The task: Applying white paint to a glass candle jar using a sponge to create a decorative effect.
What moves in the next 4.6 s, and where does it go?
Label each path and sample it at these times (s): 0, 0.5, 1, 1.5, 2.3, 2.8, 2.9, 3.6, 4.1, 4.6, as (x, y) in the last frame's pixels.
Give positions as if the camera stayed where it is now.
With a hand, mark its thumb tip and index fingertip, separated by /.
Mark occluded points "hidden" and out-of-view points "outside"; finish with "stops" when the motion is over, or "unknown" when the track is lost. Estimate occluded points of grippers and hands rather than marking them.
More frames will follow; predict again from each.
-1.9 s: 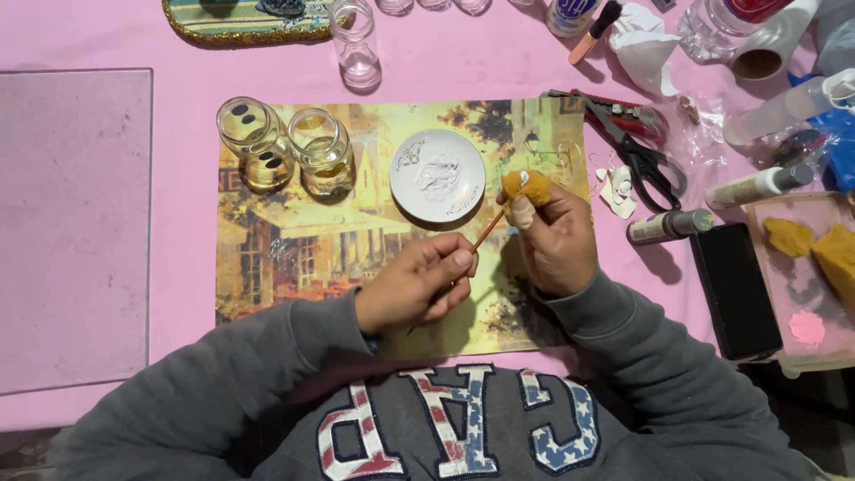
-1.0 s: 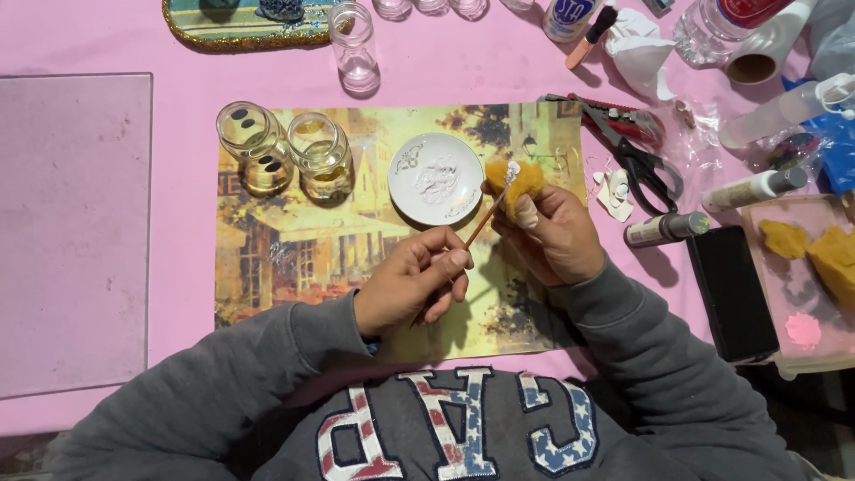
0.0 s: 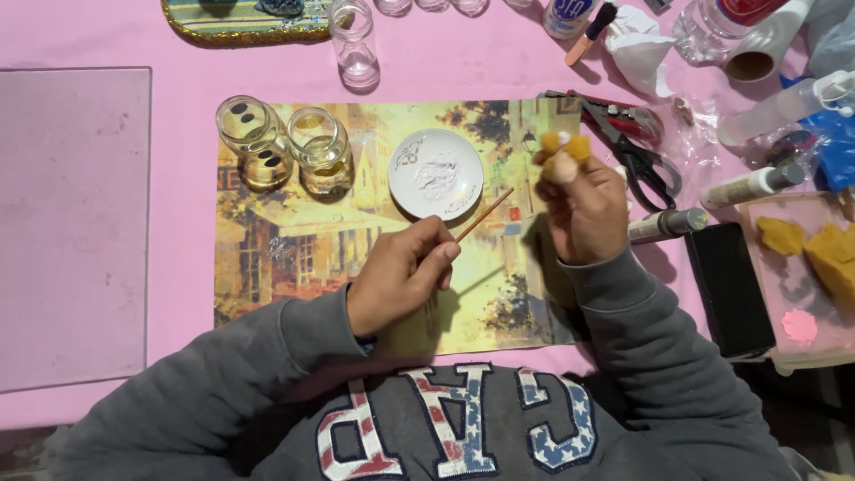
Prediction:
thin red-handled paintbrush: (461, 237) (466, 239) (481, 86) (498, 79) (480, 89) stops
yellow sponge piece with white paint: (564, 148) (537, 177) (558, 139) (555, 147) (543, 144) (547, 150) (552, 148) (571, 132) (509, 256) (536, 287)
glass jar with blue, red and gold stickers: (321, 152) (321, 152) (321, 152) (321, 152) (337, 154) (363, 147) (397, 149) (462, 209) (453, 222) (472, 271)
left hand: (456, 247)/(454, 261) (456, 241)/(459, 267) (431, 111)/(460, 108) (464, 69)/(483, 71) (331, 122)/(328, 132) (366, 146)/(352, 149) (377, 127)/(383, 141) (463, 210)/(449, 207) (466, 242)/(461, 239) (489, 294)/(479, 290)
right hand: (557, 156)/(551, 154) (536, 188)/(529, 174) (554, 155)/(557, 127) (559, 175)/(560, 141) (551, 172)/(543, 135) (554, 170)/(551, 145) (558, 168)/(554, 144) (572, 151)/(570, 124) (486, 272)/(465, 226) (469, 299)/(519, 275)

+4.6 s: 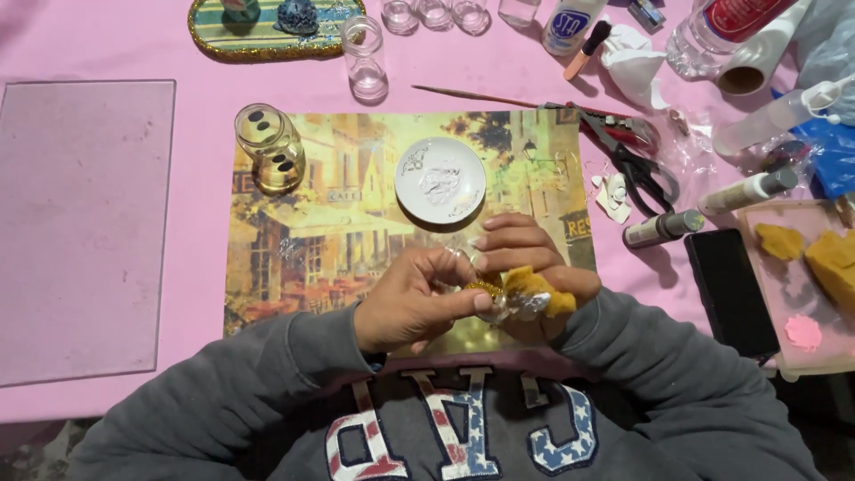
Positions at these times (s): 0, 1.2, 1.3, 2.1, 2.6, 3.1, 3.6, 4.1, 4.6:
yellow sponge piece with white paint: (534, 294) (520, 296) (524, 294) (504, 191) (543, 178) (532, 192) (528, 207) (525, 204) (503, 181)
glass jar with blue, red and gold stickers: (470, 278) (464, 270) (463, 271) (470, 249) (485, 238) (475, 249) (468, 264) (464, 255) (461, 254)
left hand: (488, 300)/(479, 297) (478, 289)/(470, 291) (482, 285)/(473, 287) (477, 289)/(484, 279) (458, 276)/(479, 249) (483, 304)/(468, 274) (483, 289)/(470, 225) (487, 283)/(468, 210) (485, 277)/(496, 239)
right hand: (469, 305)/(517, 282) (462, 294)/(493, 279) (460, 288)/(492, 278) (462, 248)/(459, 227) (555, 197)/(542, 179) (545, 216)/(526, 195) (540, 229)/(527, 202) (531, 224)/(526, 200) (512, 188)/(494, 173)

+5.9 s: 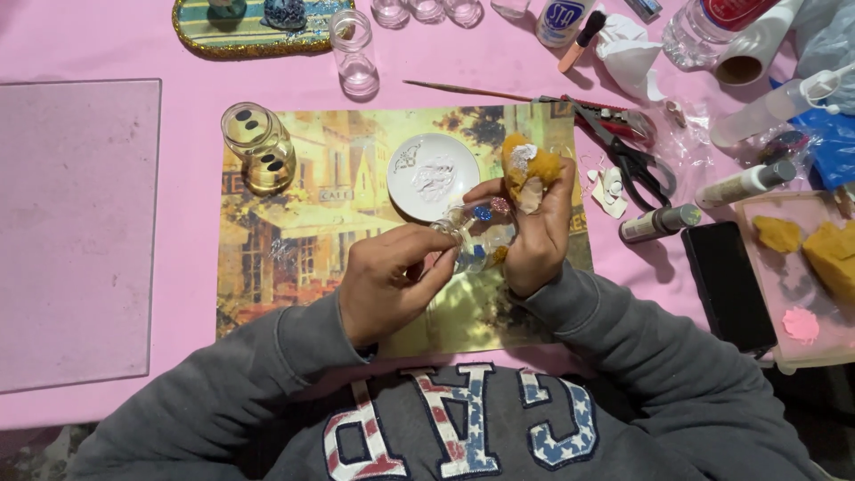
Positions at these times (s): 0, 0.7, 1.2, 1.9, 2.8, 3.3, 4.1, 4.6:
yellow sponge piece with white paint: (528, 164) (566, 170) (501, 227) (477, 226) (486, 223) (469, 223) (484, 220) (474, 223)
glass jar with blue, red and gold stickers: (473, 237) (471, 236) (445, 225) (442, 222) (439, 221) (434, 228) (438, 239) (434, 243)
left hand: (456, 255)/(462, 249) (464, 295)/(479, 220) (474, 303)/(475, 289) (462, 299)/(454, 286) (448, 292)/(450, 258) (437, 283)/(445, 203) (424, 281)/(450, 208) (412, 292)/(449, 215)
right hand: (541, 181)/(527, 164) (579, 199)/(572, 160) (522, 238)/(503, 222) (507, 227)/(476, 224) (519, 227)/(482, 221) (494, 222)/(464, 222) (514, 215)/(481, 218) (500, 215)/(471, 221)

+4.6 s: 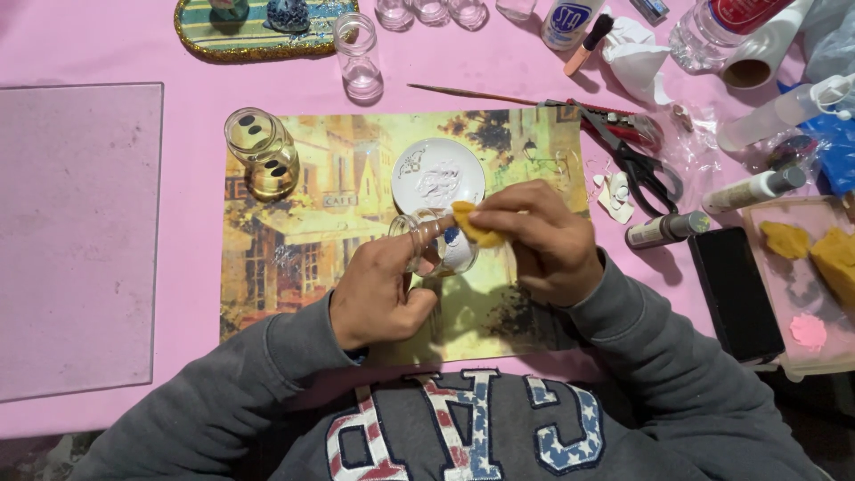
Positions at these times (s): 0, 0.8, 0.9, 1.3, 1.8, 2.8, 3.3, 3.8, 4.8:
glass jar with blue, red and gold stickers: (436, 243) (438, 245) (433, 242) (431, 236) (435, 231) (437, 216) stops
left hand: (413, 292)/(451, 216) (424, 290)/(458, 222) (420, 288)/(454, 224) (427, 281)/(454, 214) (431, 283)/(454, 205) (434, 282)/(451, 187) (431, 283)/(449, 196) (427, 285)/(439, 192) (427, 295)/(431, 199)

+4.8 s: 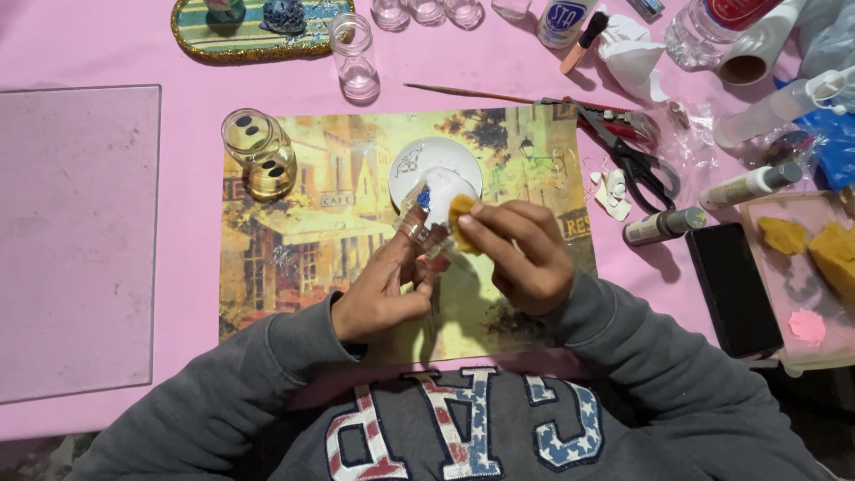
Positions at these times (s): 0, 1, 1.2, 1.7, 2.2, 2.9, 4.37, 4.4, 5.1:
yellow sponge piece with white paint: (464, 223) (484, 208) (494, 207) (475, 224) (497, 218) (462, 232) (473, 237) (478, 231) (491, 220)
glass jar with blue, red and gold stickers: (436, 212) (438, 209) (440, 211) (437, 210) (441, 214) (434, 221) (449, 264) (449, 264) (449, 274)
left hand: (428, 296)/(430, 200) (430, 297)/(439, 192) (423, 299)/(436, 192) (416, 306)/(436, 198) (423, 298)/(445, 198) (432, 295)/(436, 213) (429, 314)/(461, 266) (430, 314)/(461, 268) (425, 318)/(475, 269)
right hand: (494, 222)/(458, 219) (518, 212)/(490, 202) (519, 220)/(498, 201) (504, 226)/(475, 223) (521, 227)/(499, 212) (496, 236)/(460, 234) (498, 221)/(474, 226) (499, 218)/(474, 223) (505, 220)/(491, 206)

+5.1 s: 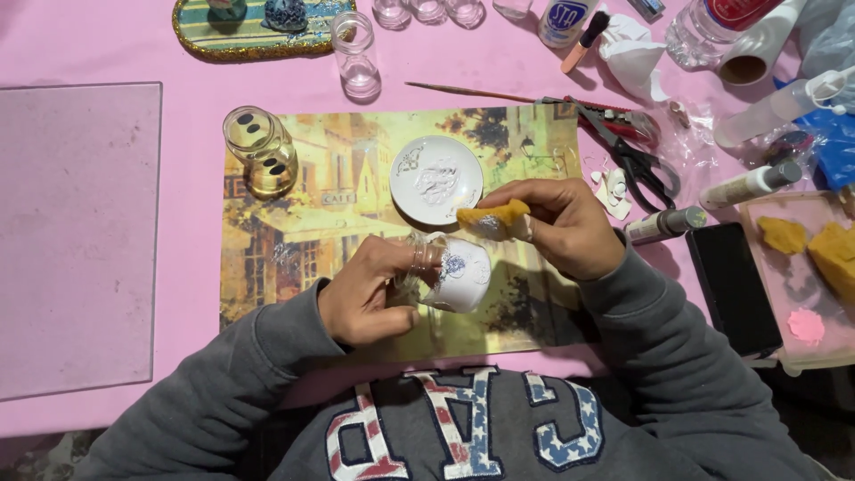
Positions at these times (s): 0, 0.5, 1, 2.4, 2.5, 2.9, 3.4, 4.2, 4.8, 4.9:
yellow sponge piece with white paint: (492, 218) (486, 229) (479, 251) (454, 231) (455, 230) (456, 231) (467, 228) (464, 227) (470, 238) (465, 231)
glass jar with blue, red and gold stickers: (449, 271) (448, 273) (445, 269) (434, 238) (434, 235) (434, 233) (438, 226) (436, 210) stops
left hand: (424, 316)/(475, 267) (423, 311)/(470, 263) (421, 304)/(466, 255) (427, 303)/(460, 218) (424, 299)/(455, 212) (408, 298)/(449, 205) (409, 296)/(442, 198) (391, 290)/(446, 198) (361, 263)/(455, 195) (363, 266)/(452, 194)
right hand: (505, 217)/(491, 204) (506, 215)/(479, 221) (501, 233)/(476, 250) (467, 243)/(456, 234) (468, 244)/(458, 235) (467, 244)/(456, 238) (499, 237)/(465, 227) (505, 236)/(461, 232) (511, 247)/(467, 242) (507, 239)/(465, 234)

